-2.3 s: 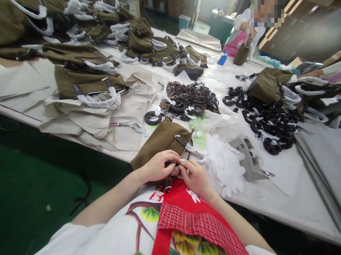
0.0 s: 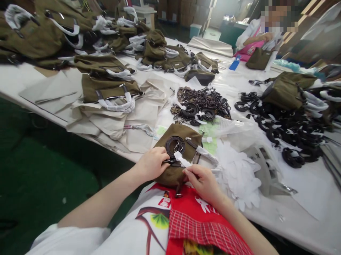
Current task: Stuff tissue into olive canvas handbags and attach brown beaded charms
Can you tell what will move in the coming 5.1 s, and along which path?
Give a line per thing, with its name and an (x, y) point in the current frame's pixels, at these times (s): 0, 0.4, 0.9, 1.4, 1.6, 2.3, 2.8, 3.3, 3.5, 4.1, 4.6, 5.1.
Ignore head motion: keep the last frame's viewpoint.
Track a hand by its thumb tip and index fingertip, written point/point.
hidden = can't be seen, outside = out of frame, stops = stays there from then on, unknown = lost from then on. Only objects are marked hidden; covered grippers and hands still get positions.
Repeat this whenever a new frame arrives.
olive canvas handbag with white-wrapped handles: (178, 154) (174, 152) (174, 151) (173, 150) (173, 149) (172, 150) (172, 150) (170, 153) (170, 152) (169, 150) (168, 149) (172, 150)
coiled dark shoulder strap: (175, 147) (179, 147) (182, 152) (185, 149) (186, 148) (186, 150) (186, 149) (189, 148) (188, 147) (187, 147) (186, 147) hidden
brown beaded charm with cord: hidden hidden hidden hidden hidden hidden hidden hidden hidden (213, 103) (233, 109) (202, 151)
left hand: (168, 163)/(168, 163) (175, 164)/(177, 165) (178, 168)/(181, 173) (184, 163)/(183, 169) (193, 164)/(190, 168) (196, 172)/(194, 176) (198, 171)/(194, 175) (198, 168)/(192, 175) (198, 165)/(192, 173) unknown
right hand: (186, 172)/(183, 178) (183, 171)/(184, 180) (183, 172)/(182, 177) (199, 170)/(197, 174) (198, 176)/(199, 169) (198, 175)/(199, 175) (197, 176)/(197, 176) (198, 168)/(195, 172) (197, 167)/(194, 171) (208, 103)/(210, 101) (238, 98)/(233, 105) (219, 145)/(213, 151)

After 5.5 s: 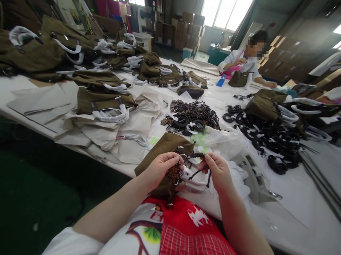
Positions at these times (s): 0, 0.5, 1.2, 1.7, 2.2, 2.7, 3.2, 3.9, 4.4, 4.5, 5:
olive canvas handbag with white-wrapped handles: (163, 159) (163, 159) (163, 159) (163, 159) (165, 159) (171, 170) (150, 180) (161, 183) stops
coiled dark shoulder strap: hidden hidden hidden (183, 159) (183, 159) (195, 141) hidden hidden hidden hidden hidden
brown beaded charm with cord: (184, 166) (182, 169) (195, 171) (220, 195) (226, 198) (248, 188) (213, 181) (209, 161) (216, 189) (207, 196) (196, 196)
left hand: (181, 158)/(182, 163) (186, 158)/(188, 160) (201, 160)/(201, 165) (211, 183)/(209, 184) (205, 185)/(207, 170) (191, 145)/(184, 154) (164, 148)/(159, 138) (199, 192)/(212, 180) (194, 159)/(191, 163) (192, 154)/(190, 154) (194, 158)/(193, 159)
right hand: (206, 155)/(202, 161) (197, 159)/(193, 156) (204, 170)/(201, 175) (219, 175)/(215, 182) (226, 181)/(223, 188) (252, 173)/(249, 179) (212, 165)/(210, 171) (213, 153)/(209, 157) (215, 169)/(212, 175) (204, 175)/(201, 182) (186, 177)/(187, 181)

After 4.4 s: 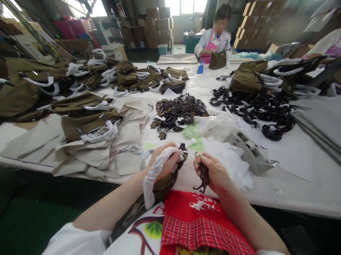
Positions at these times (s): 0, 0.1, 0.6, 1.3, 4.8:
olive canvas handbag with white-wrapped handles: (160, 183) (158, 183) (160, 183) (162, 176) hidden
brown beaded charm with cord: (204, 174) (196, 184) (189, 186) (196, 184) hidden
olive canvas handbag with white-wrapped handles: (91, 124) (91, 124) (91, 124) (91, 124) (113, 130)
left hand: (179, 153)/(177, 157) (175, 149)/(175, 149) (177, 152)/(178, 153) (179, 171)/(183, 169) (59, 56)/(75, 72)
right hand: (199, 156)/(199, 162) (189, 165)/(190, 172) (176, 172)/(177, 176) (183, 169)/(184, 174) (201, 148)/(201, 136)

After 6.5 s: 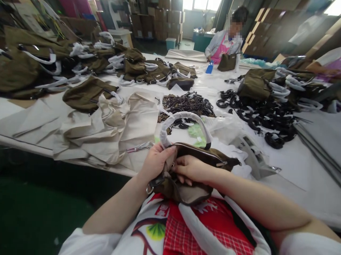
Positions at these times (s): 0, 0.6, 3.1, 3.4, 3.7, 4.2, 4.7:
olive canvas handbag with white-wrapped handles: (189, 176) (183, 172) hidden (139, 178) (155, 174) (161, 177) (169, 180)
small green protective sticker: hidden hidden (198, 149) (205, 144) (216, 134) (208, 129) (175, 144)
right hand: (171, 170)/(174, 174) (184, 158)/(184, 160) (203, 150)/(199, 150) (209, 144)/(209, 145) (218, 137)/(221, 137) (203, 134)/(206, 133) (175, 145)/(178, 156)

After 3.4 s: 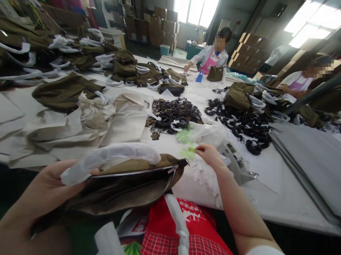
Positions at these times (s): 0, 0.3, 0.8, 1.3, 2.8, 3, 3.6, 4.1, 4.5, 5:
olive canvas handbag with white-wrapped handles: (117, 190) (136, 185) (142, 188) (149, 192) (147, 192) (147, 192) (152, 177) (154, 174) (155, 166) (159, 169)
small green protective sticker: (192, 150) (202, 141) (194, 137) (159, 152) (150, 157) (150, 157) (154, 141) hidden hidden hidden
small green protective sticker: hidden hidden hidden hidden hidden hidden (186, 121) (174, 136) hidden hidden
left hand: (93, 178)/(93, 172) (116, 172)/(121, 169) unknown
right hand: (195, 151)/(195, 152) (203, 145)/(206, 145) (189, 141)/(192, 140) (159, 153)/(162, 164) (157, 154)/(155, 156) (159, 155)/(155, 154) (193, 128)/(193, 123) (188, 137)/(180, 132) (162, 164)/(156, 168) (159, 165)/(158, 167)

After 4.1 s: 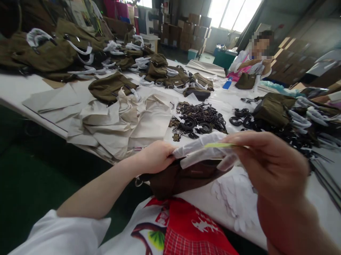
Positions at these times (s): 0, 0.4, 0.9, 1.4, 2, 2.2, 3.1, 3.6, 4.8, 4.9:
olive canvas handbag with white-wrapped handles: (181, 176) (185, 169) (186, 172) (193, 170) (189, 174) (188, 171) (187, 184) (182, 192) stops
thin translucent plastic wrapper: (230, 142) (230, 142) (230, 142) (230, 142) (230, 142) (230, 142) (230, 142) (230, 142) (215, 137) (216, 140)
left hand: (176, 157)/(177, 162) (175, 157)/(176, 162) (175, 154)/(177, 157) (181, 157)/(180, 160) (177, 153)/(177, 154) (178, 166)/(174, 145) (186, 191)/(193, 193) (205, 181)/(196, 189) (198, 178)/(193, 188) (198, 178)/(195, 187)
right hand: (235, 149)/(231, 143) (192, 169)/(185, 170) (185, 168)/(183, 169) (181, 175)/(180, 175) (170, 178)/(166, 182) (169, 174)/(165, 178) (198, 171)/(196, 153) unknown

